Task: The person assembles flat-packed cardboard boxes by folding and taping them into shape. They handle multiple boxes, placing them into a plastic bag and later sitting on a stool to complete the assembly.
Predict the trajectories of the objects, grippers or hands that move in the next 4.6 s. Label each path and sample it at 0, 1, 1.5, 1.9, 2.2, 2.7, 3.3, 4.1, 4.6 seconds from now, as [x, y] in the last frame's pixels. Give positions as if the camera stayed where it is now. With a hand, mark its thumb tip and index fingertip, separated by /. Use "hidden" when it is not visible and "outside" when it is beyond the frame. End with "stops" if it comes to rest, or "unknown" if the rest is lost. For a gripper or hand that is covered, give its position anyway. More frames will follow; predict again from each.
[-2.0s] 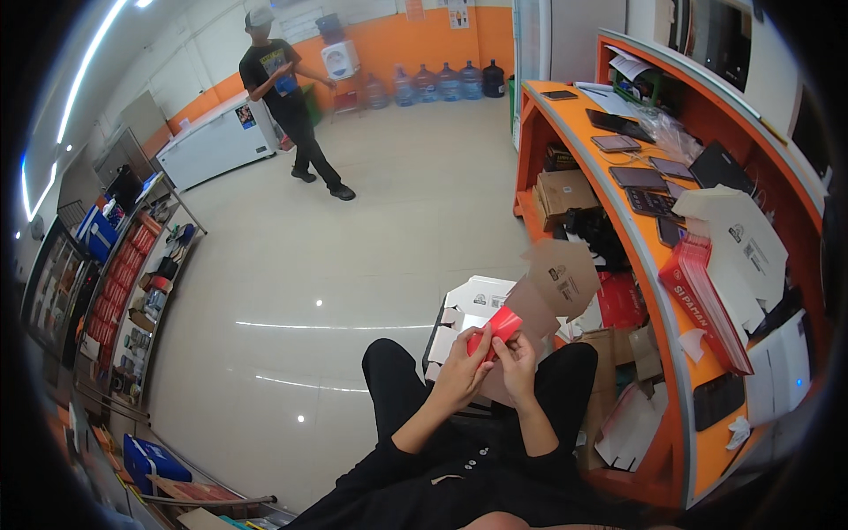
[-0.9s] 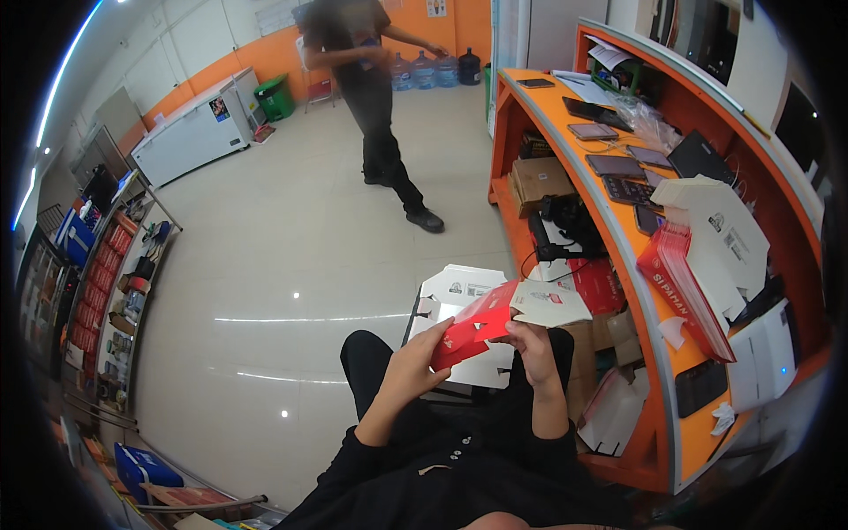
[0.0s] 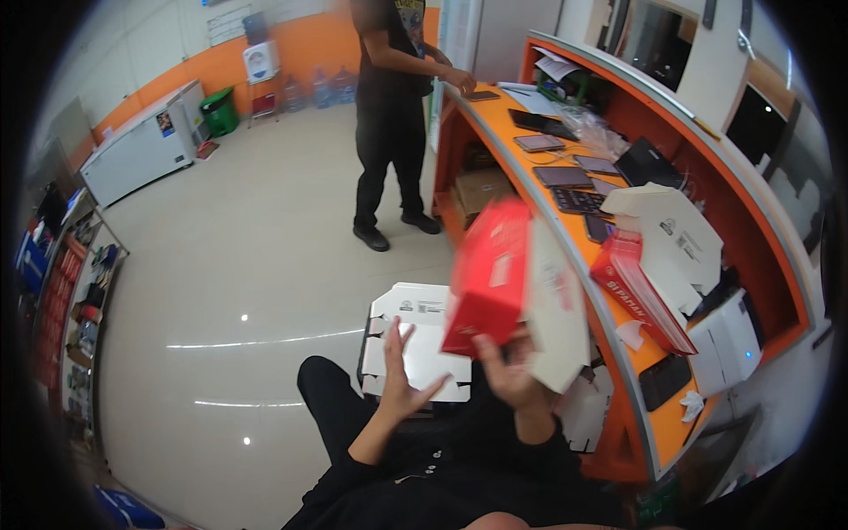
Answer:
red and white cardboard food box: [514, 291] [660, 259] [658, 262] [658, 262] [658, 262] [658, 262] [658, 262] hidden hidden
red and white cardboard food box: [421, 339] [423, 348] [419, 339] [423, 327] [436, 320] [435, 318] [424, 320] [681, 250] [670, 263]
red and white cardboard food box: hidden hidden hidden [369, 306] [369, 306] [369, 306] [369, 306] [369, 306] [428, 333]
left hand: [445, 376]/[398, 323] [395, 375]/[390, 362] [403, 382]/[397, 363] [411, 391]/[403, 364] [409, 357]/[406, 332] [406, 366]/[395, 330] [413, 368]/[385, 334] [396, 385]/[366, 360] [402, 377]/[401, 362]
right hand: [484, 338]/[496, 322] [598, 243]/[628, 226] [387, 352]/[391, 355] [405, 342]/[403, 345] [419, 333]/[413, 336] [456, 319]/[442, 312] [423, 344]/[432, 331] [651, 238]/[659, 241] [616, 249]/[648, 227]

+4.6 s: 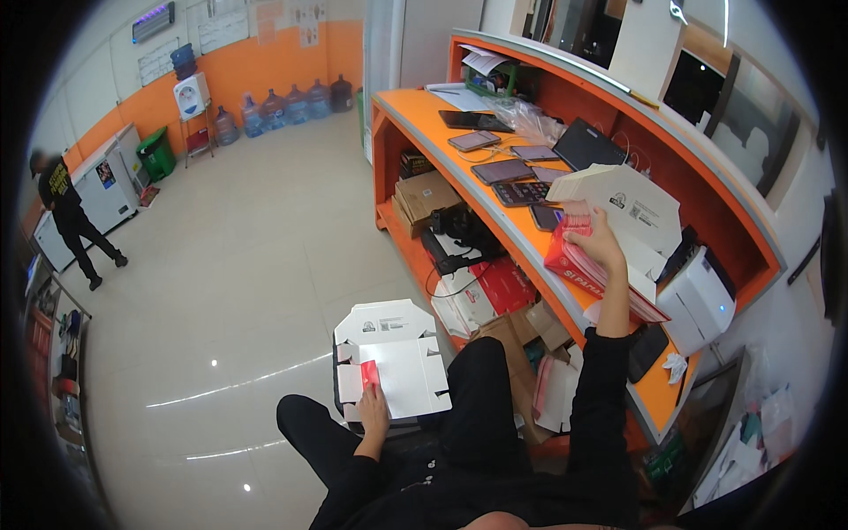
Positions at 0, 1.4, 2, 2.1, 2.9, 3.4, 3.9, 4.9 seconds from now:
red and white cardboard food box: [394, 364] [388, 301] [430, 357] [440, 365] [552, 412] [581, 383] [551, 295] [530, 293]
left hand: [379, 399]/[375, 384] [390, 390]/[379, 364] [395, 406]/[374, 364] [402, 409]/[382, 364] [418, 430]/[410, 390] [432, 408]/[407, 377] [431, 387]/[406, 353] [381, 343]/[362, 321]
right hand: [566, 235]/[595, 207] [384, 370]/[378, 362] [441, 331]/[398, 345] [443, 324]/[403, 342] [474, 364]/[455, 353] [438, 377]/[445, 369] [436, 357]/[433, 344] [661, 375]/[642, 379]

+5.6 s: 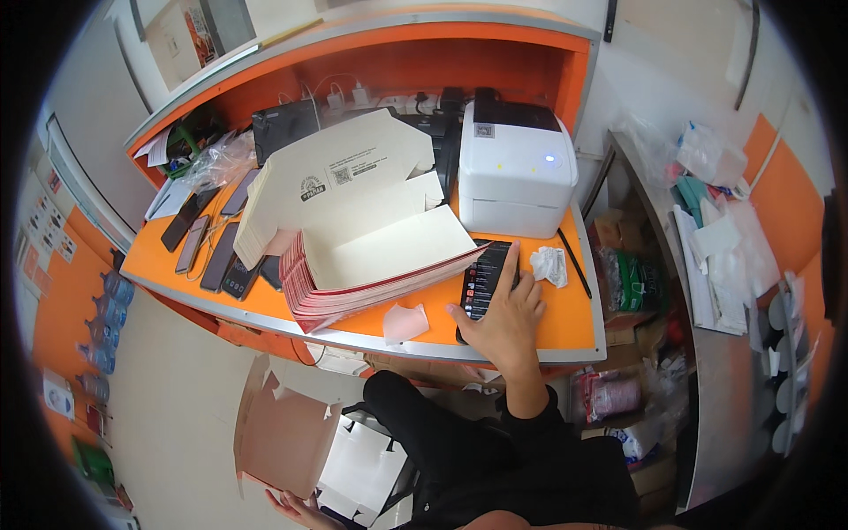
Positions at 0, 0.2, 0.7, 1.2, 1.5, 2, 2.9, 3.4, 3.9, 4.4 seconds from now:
red and white cardboard food box: [288, 431] [283, 434] [288, 447] [255, 444] [252, 454] [299, 453] [295, 434] [395, 153] [361, 210] [361, 210]
red and white cardboard food box: [360, 466] [360, 466] [360, 466] [360, 466] [360, 466] [360, 466] [360, 466] [360, 466] [360, 466] [335, 464]
left hand: [282, 492]/[265, 488] [291, 492]/[264, 486] [281, 501]/[264, 495] [267, 507]/[252, 504] [263, 518]/[236, 515] [319, 517]/[266, 519] [321, 503]/[267, 512] [338, 481]/[297, 485] [378, 496]/[344, 512] [366, 489]/[348, 488]
right hand: [459, 308]/[523, 247] [469, 309]/[522, 243] [473, 309]/[518, 241] [452, 340]/[466, 318] [309, 519]/[312, 492] [323, 523]/[306, 506] [292, 521]/[280, 502] [304, 233]/[304, 197] [335, 263]/[341, 251] [527, 311]/[513, 308]

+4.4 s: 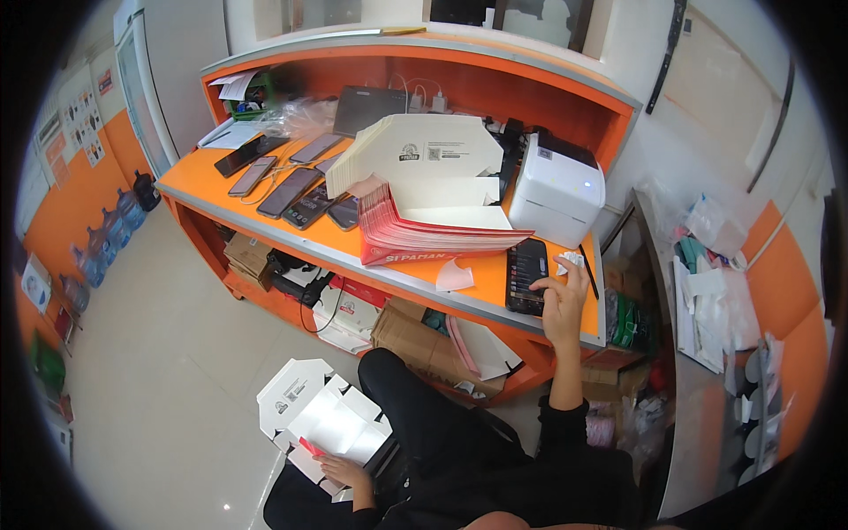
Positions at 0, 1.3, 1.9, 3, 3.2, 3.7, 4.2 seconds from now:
red and white cardboard food box: [326, 417] [342, 390] [327, 377] [326, 402] [314, 387] [319, 404] [301, 404]
left hand: [336, 461]/[319, 455] [344, 469]/[329, 449] [311, 465]/[304, 435] [338, 458]/[304, 438] [342, 453]/[307, 434] [336, 449]/[284, 437] [323, 470]/[282, 450]
right hand: [550, 292]/[539, 290] [306, 410]/[307, 412] [306, 412]/[302, 413] [321, 429]/[310, 416] [318, 425]/[310, 418] [319, 433]/[311, 427] [331, 417]/[317, 411]

